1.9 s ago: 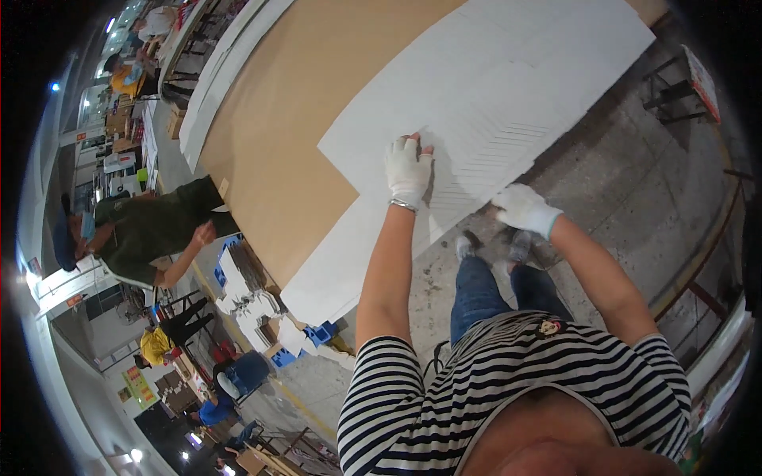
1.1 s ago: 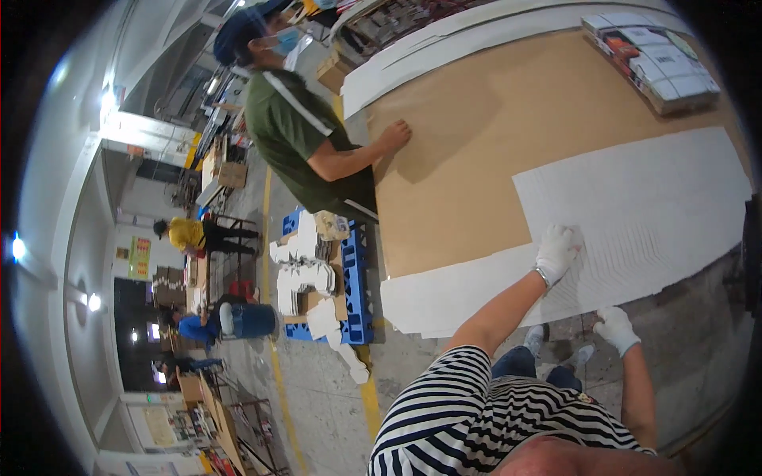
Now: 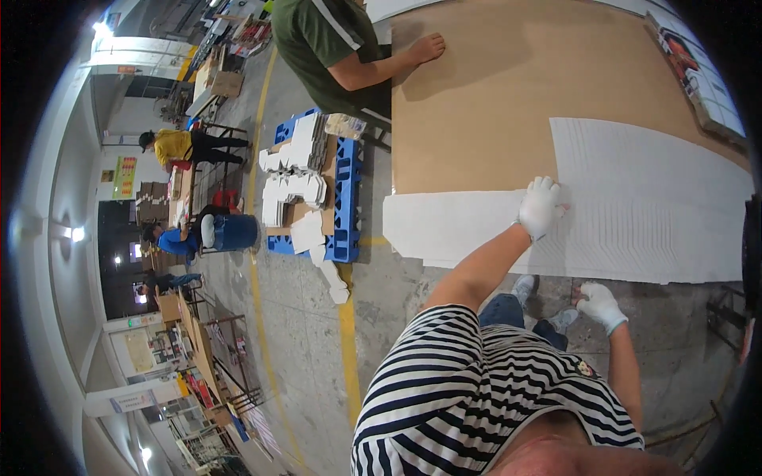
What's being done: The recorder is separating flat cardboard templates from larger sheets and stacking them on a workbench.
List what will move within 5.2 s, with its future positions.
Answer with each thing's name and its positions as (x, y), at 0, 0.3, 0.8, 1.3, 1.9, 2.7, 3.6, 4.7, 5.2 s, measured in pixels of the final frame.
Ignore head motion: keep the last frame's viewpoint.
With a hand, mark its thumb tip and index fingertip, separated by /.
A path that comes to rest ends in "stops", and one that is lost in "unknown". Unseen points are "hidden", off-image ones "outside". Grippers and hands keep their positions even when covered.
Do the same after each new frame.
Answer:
large white cardboard sheet stack: (607, 214) (607, 214) (607, 214) (607, 214) (607, 214) (602, 211) (603, 197) (554, 189) (534, 186)
left hand: (565, 209)/(558, 193) (554, 209)/(547, 194) (532, 291)/(533, 291) (610, 246)/(609, 226) (630, 214)/(629, 198) (532, 266)/(536, 269) (531, 252)/(530, 258) (439, 243)/(442, 248) (405, 244)/(409, 246)
right hand: (577, 301)/(579, 290) (574, 297)/(576, 286) (647, 290)/(636, 295) (645, 301)/(650, 301) (640, 297)/(641, 294) (709, 274)/(702, 272) (705, 264)/(700, 259) (663, 255)/(658, 250) (635, 253)/(632, 248)

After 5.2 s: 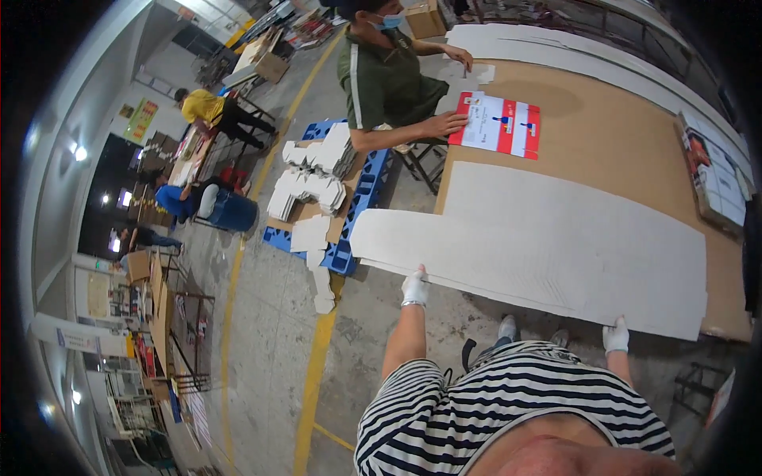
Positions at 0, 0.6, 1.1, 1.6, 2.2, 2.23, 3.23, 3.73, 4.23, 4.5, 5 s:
large white cardboard sheet stack: (542, 244) (565, 250) (588, 258) (598, 262) (674, 264) stops
left hand: (421, 265)/(423, 269) (399, 258)/(403, 261) (412, 261)/(418, 260) (443, 261)/(439, 253) (510, 268)/(506, 261) (512, 269)/(509, 263) (637, 363)/(636, 358) (716, 365)/(716, 361) (722, 339)/(721, 335) (730, 329)/(727, 320) (740, 311)/(738, 319)
right hand: (621, 316)/(619, 312) (596, 313)/(596, 308) (609, 312)/(605, 313) (609, 308)/(602, 310) (598, 321)/(590, 324) (593, 327)/(586, 330) (594, 450)/(591, 449) (622, 455)/(621, 454) (683, 437)/(681, 438) unknown

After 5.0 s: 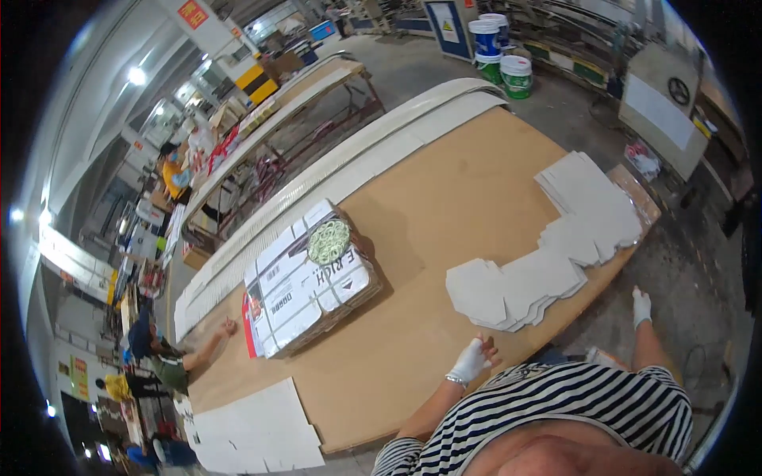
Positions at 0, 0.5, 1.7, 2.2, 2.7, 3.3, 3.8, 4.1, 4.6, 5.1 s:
stack of die-cut cardboard templates: (560, 262) (566, 255) (497, 198) (501, 195) (497, 195) (501, 179) (495, 185) (494, 201) (510, 203) (510, 218)
left hand: (479, 334)/(487, 343) (495, 329)/(507, 330) (436, 257)/(429, 264) (499, 198)/(478, 185) (486, 190)/(463, 183) (485, 192)/(461, 184) (482, 193)/(461, 195) (483, 193)/(463, 195) (505, 226)/(477, 212) (485, 249)/(471, 234)
right hand: (634, 288)/(639, 290) (622, 206)/(630, 203) (554, 163)/(557, 169) (526, 142)/(530, 142) (527, 137)/(531, 138) (534, 126)/(532, 125) (536, 128)/(534, 123) (534, 144)/(533, 147) (576, 153)/(574, 152) (570, 159)/(570, 156)

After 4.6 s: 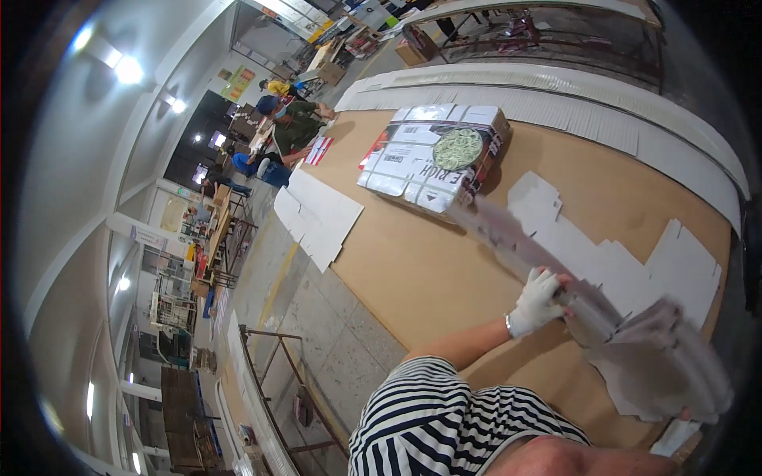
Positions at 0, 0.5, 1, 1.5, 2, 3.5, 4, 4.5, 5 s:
stack of die-cut cardboard templates: (595, 315) (590, 318) (583, 320) (542, 347) (558, 315) (420, 343) (350, 336) (324, 306) (307, 288)
left hand: (570, 318)/(571, 277) (546, 303)/(555, 280) (538, 311)/(542, 299) (506, 340)/(514, 323) (513, 323)/(520, 283) (380, 363)/(373, 353) (327, 345)/(324, 351) (306, 323)/(303, 335) (289, 287)/(286, 292)
right hand: (694, 383)/(700, 378) (686, 378)/(694, 373) (681, 377)/(690, 372) (678, 375)/(687, 369) (672, 380)/(680, 374) (526, 299)/(549, 292) (394, 262)/(417, 258) (340, 244)/(361, 239) (342, 242)/(364, 245)

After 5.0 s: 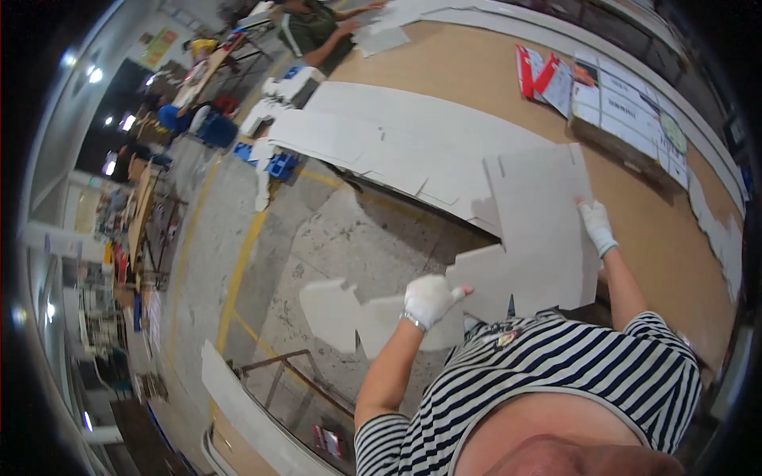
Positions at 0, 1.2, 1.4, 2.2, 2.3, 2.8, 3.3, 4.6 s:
stack of die-cut cardboard templates: (494, 283) (471, 202) (431, 184) (389, 161) (377, 151) (387, 151) (448, 180) (454, 194)
left hand: (473, 291)/(439, 302) (460, 180)/(447, 183) (471, 187)/(465, 189) (431, 161)/(437, 157) (389, 143)/(392, 138) (363, 138)/(358, 134) (358, 139)/(352, 144) (356, 135)/(348, 144)
right hand: (574, 197)/(582, 203) (548, 153)/(559, 150) (420, 128)/(422, 122) (381, 140)/(383, 136) (380, 141)/(386, 137) (370, 141)/(380, 143) (553, 178)/(574, 182) (576, 196)/(579, 212)

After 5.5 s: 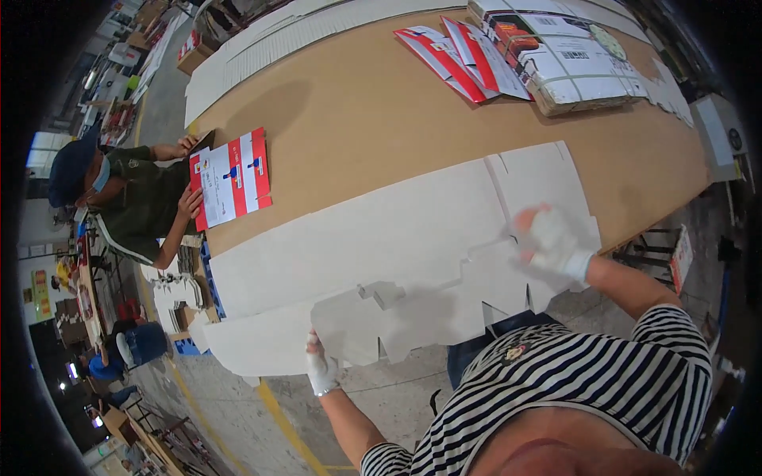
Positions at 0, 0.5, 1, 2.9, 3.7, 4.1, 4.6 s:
stack of die-cut cardboard templates: (476, 286) (470, 304) (514, 288) (488, 292) (537, 281) (495, 283) (560, 270)
left hand: (311, 342)/(321, 322) (330, 326)/(324, 321) (523, 336)/(526, 312) (366, 335)/(349, 327) (538, 336)/(519, 314) (383, 352)/(369, 326) (530, 332)/(528, 314)
right hand: (526, 255)/(524, 225) (484, 308)/(456, 293) (488, 300)/(468, 292) (514, 285)/(491, 276) (524, 280)/(504, 271) (530, 278)/(510, 268) (531, 282)/(512, 269)

